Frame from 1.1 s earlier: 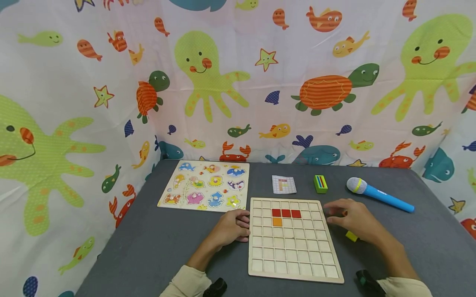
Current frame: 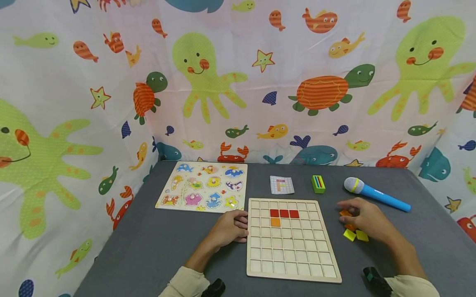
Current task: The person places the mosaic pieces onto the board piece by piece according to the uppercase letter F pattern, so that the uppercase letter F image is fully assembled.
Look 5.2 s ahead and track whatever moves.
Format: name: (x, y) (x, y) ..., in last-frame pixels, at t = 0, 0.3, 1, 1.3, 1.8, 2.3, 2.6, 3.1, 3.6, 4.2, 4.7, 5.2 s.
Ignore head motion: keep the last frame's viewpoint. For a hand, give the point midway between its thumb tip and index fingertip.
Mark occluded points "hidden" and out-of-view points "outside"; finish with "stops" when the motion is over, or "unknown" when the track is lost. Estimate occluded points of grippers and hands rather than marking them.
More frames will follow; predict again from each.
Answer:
orange square mosaic tile: (345, 214) (344, 213) (346, 214) (346, 214) (345, 211) (336, 210) (326, 211) (314, 214) (303, 218) (288, 222) (279, 227) (276, 230)
right hand: (338, 211) (338, 210) (342, 211) (345, 212) (344, 211) (335, 210) (326, 210) (312, 213) (301, 217) (287, 222) (277, 228) (275, 230)

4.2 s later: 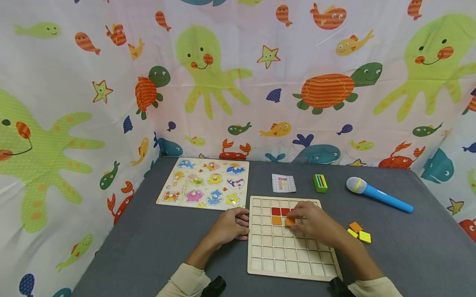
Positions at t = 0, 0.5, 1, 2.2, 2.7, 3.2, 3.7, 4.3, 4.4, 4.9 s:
orange square mosaic tile: (290, 221) (280, 226) (278, 229) stops
yellow square mosaic tile: (364, 237) (364, 237) (364, 237) (364, 237) (364, 237) (364, 237) (364, 237) (365, 234) (365, 236) (365, 247)
right hand: (289, 221) (278, 227) (277, 229) (293, 221) (315, 221) (331, 224) (344, 226) (352, 228) (352, 228) (356, 231)

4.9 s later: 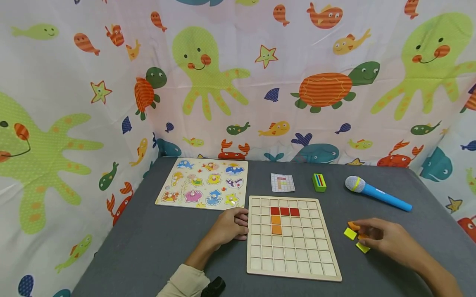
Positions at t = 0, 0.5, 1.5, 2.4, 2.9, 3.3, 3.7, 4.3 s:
orange square mosaic tile: (363, 237) (364, 237) (365, 239) (350, 230) (330, 226) (317, 225) (307, 228) (292, 233)
right hand: (355, 230) (363, 233) (362, 237) (347, 230) (327, 225) (315, 225) (304, 227) (290, 233)

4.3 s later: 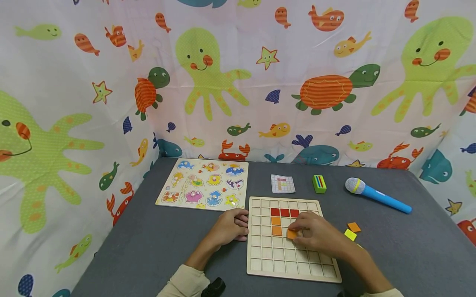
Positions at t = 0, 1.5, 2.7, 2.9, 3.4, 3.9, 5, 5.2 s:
orange square mosaic tile: (292, 234) (278, 240) stops
right hand: (290, 234) (276, 240) (302, 229) (309, 228) (321, 225) (331, 222) (349, 223) (351, 223)

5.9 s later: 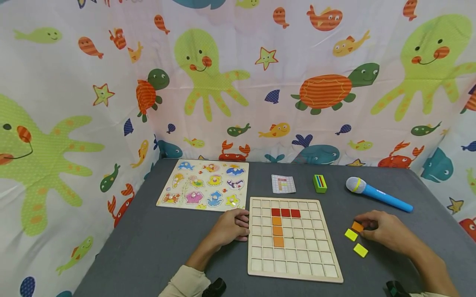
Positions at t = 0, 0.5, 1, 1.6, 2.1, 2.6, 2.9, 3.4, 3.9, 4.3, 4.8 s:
orange square mosaic tile: (358, 227) (349, 222) (333, 221) (313, 230) (304, 236) (299, 240) (292, 244) (283, 248) (281, 250) stops
right hand: (356, 224) (348, 222) (330, 222) (312, 229) (302, 235) (296, 239) (291, 242) (282, 248) (280, 250) stops

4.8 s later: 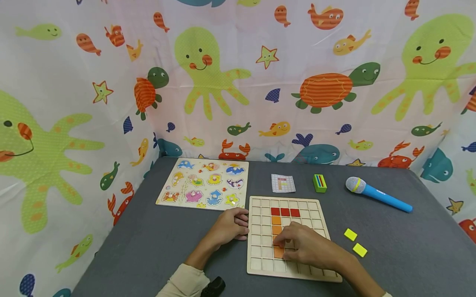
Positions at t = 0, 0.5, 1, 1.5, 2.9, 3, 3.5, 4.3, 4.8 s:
yellow square mosaic tile: (360, 250) (360, 250) (360, 250) (360, 250) (360, 250) (360, 249) (362, 251) (361, 249) (348, 241)
right hand: (278, 249) (278, 248) (286, 243) (308, 236) (351, 245) (353, 245) (357, 246) (357, 246) (345, 240)

